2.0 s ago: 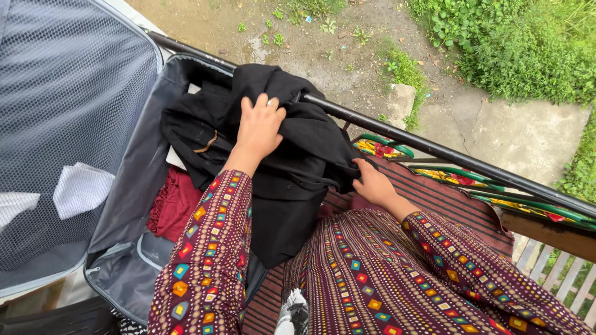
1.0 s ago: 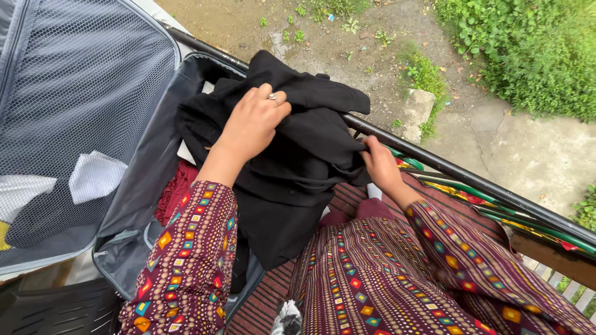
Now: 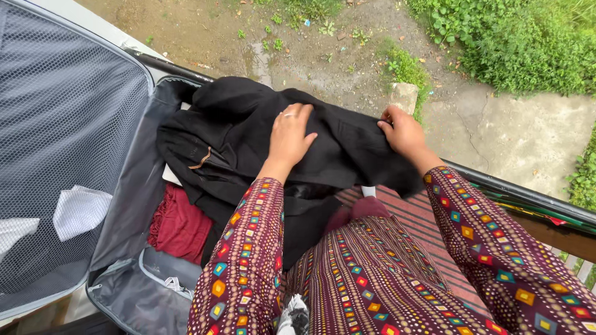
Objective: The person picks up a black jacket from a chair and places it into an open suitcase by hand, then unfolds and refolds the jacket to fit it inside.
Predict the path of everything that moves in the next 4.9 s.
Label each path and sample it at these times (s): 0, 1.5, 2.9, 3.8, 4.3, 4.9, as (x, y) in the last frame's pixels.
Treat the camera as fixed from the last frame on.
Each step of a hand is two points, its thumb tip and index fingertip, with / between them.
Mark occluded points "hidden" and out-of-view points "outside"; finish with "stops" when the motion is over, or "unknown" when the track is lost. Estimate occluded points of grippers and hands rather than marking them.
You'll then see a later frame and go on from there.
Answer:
black jacket: (270, 154) (267, 165) (264, 163) (277, 166) (262, 171) (248, 173)
left hand: (315, 135)/(311, 107) (358, 168)/(361, 161) (319, 194)/(322, 164) (280, 228)/(270, 227) (253, 235)/(260, 225) (252, 219)/(252, 219)
right hand: (380, 124)/(387, 118) (365, 181)/(378, 165) (380, 188)/(379, 186) (343, 217)/(341, 203) (324, 247)/(321, 250) (292, 223)/(280, 226)

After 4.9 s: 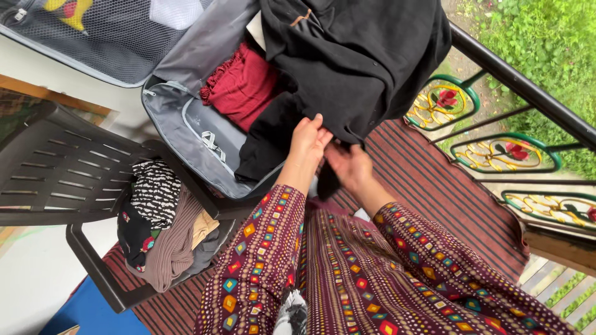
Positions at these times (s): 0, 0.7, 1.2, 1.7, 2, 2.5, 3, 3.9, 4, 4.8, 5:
black jacket: (345, 67) (346, 78) (344, 75) (340, 67) (346, 48) (373, 34) (387, 42) (374, 49) (374, 49) (388, 40) (403, 49)
left hand: (319, 115)/(320, 115) (315, 137)/(318, 137) (276, 112)/(287, 119) (258, 117)/(250, 127) (289, 74)/(291, 65) (321, 52)/(324, 50) (324, 48)/(322, 45) (326, 49)/(324, 39) (323, 48)/(320, 31) outside outside
right hand: (354, 140)/(340, 137) (377, 167)/(383, 170) (368, 176)/(367, 177) (355, 104)/(355, 99) (342, 93)/(340, 65) (374, 68)/(350, 55) (377, 66)/(365, 58) (361, 58)/(358, 52) (360, 53)/(359, 48) outside outside/(510, 11)

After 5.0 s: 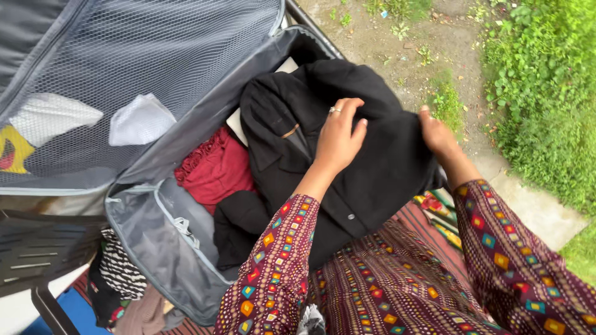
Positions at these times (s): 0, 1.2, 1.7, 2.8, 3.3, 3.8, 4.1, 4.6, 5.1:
black jacket: (337, 158) (355, 137) (319, 157) (289, 186) (295, 185) (297, 171) (299, 168) (309, 165) (312, 160)
left hand: (364, 121)/(360, 103) (388, 116)/(367, 84) (276, 170)/(312, 157) (272, 271)/(266, 259) (308, 159)/(297, 148) (299, 132)/(313, 135) (306, 129)/(307, 132) (322, 98)/(323, 96) (323, 93)/(329, 78)
right hand: (424, 110)/(427, 113) (545, 39)/(537, 21) (379, 173)/(345, 152) (351, 195)/(344, 189) (375, 137)/(367, 150) (371, 144)/(355, 146) (372, 137)/(358, 144) (369, 159)/(360, 154) (377, 158)/(378, 141)

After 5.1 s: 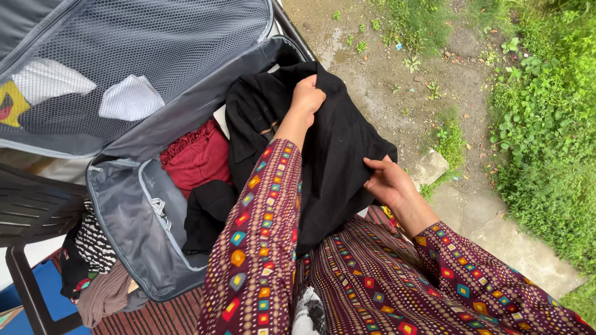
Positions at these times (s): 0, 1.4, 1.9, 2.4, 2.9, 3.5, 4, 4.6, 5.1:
black jacket: (305, 156) (295, 159) (291, 163) (285, 168) (289, 166) (287, 166) (288, 163) (294, 158) (296, 152)
left hand: (324, 96)/(333, 83) (324, 163)/(310, 161) (302, 169)/(299, 166) (300, 158)/(284, 162) (294, 192)/(289, 197) (295, 204)/(278, 208) (279, 201)/(275, 205) (291, 222)/(280, 210) (277, 202)/(275, 198)
right hand: (365, 161)/(369, 146) (334, 84)/(330, 78) (364, 134)/(359, 117) (347, 181)/(360, 190) (357, 162)/(362, 171) (364, 155)/(359, 163) (372, 152)/(369, 159) (317, 203)/(318, 202) (419, 143)/(434, 135)

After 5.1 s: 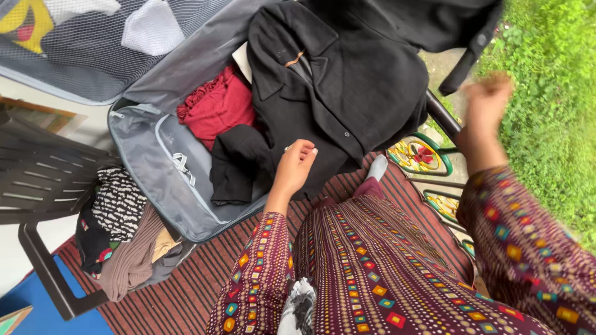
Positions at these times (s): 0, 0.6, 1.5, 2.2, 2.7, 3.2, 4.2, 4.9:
left hand: (315, 151)/(312, 148) (353, 155)/(345, 152) (356, 152)/(345, 132) (363, 115)/(366, 119) (365, 127)/(370, 129) (359, 123)/(358, 123) (338, 110)/(337, 103) (349, 121)/(341, 111)
right hand: (470, 85)/(487, 74) (375, 153)/(387, 141) (388, 155)/(391, 140) (388, 145)/(397, 134) (405, 156)/(412, 147) (394, 163)/(399, 157) (384, 175)/(391, 167) (377, 173)/(387, 175)

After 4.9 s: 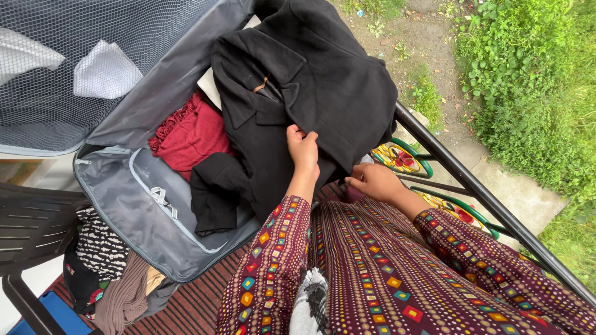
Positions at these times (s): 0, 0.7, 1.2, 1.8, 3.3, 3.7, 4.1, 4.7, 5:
black jacket: (300, 110) (300, 104) (299, 108) (288, 122) (280, 124) (284, 124) (286, 117) (288, 126) (289, 134)
left hand: (315, 133)/(307, 124) (317, 145)/(314, 114) (285, 165)/(279, 160) (269, 180)/(271, 190) (279, 191)/(284, 182) (262, 187)/(272, 179) (280, 176)/(292, 172) (255, 175)/(266, 168) (245, 157)/(257, 154)
right hand: (349, 181)/(358, 181) (383, 148)/(394, 129) (358, 156)/(366, 147) (327, 181)/(348, 150) (370, 169)/(352, 155) (401, 161)/(385, 167) (325, 203)/(331, 187) (368, 200)/(366, 187) (401, 200)/(407, 188)

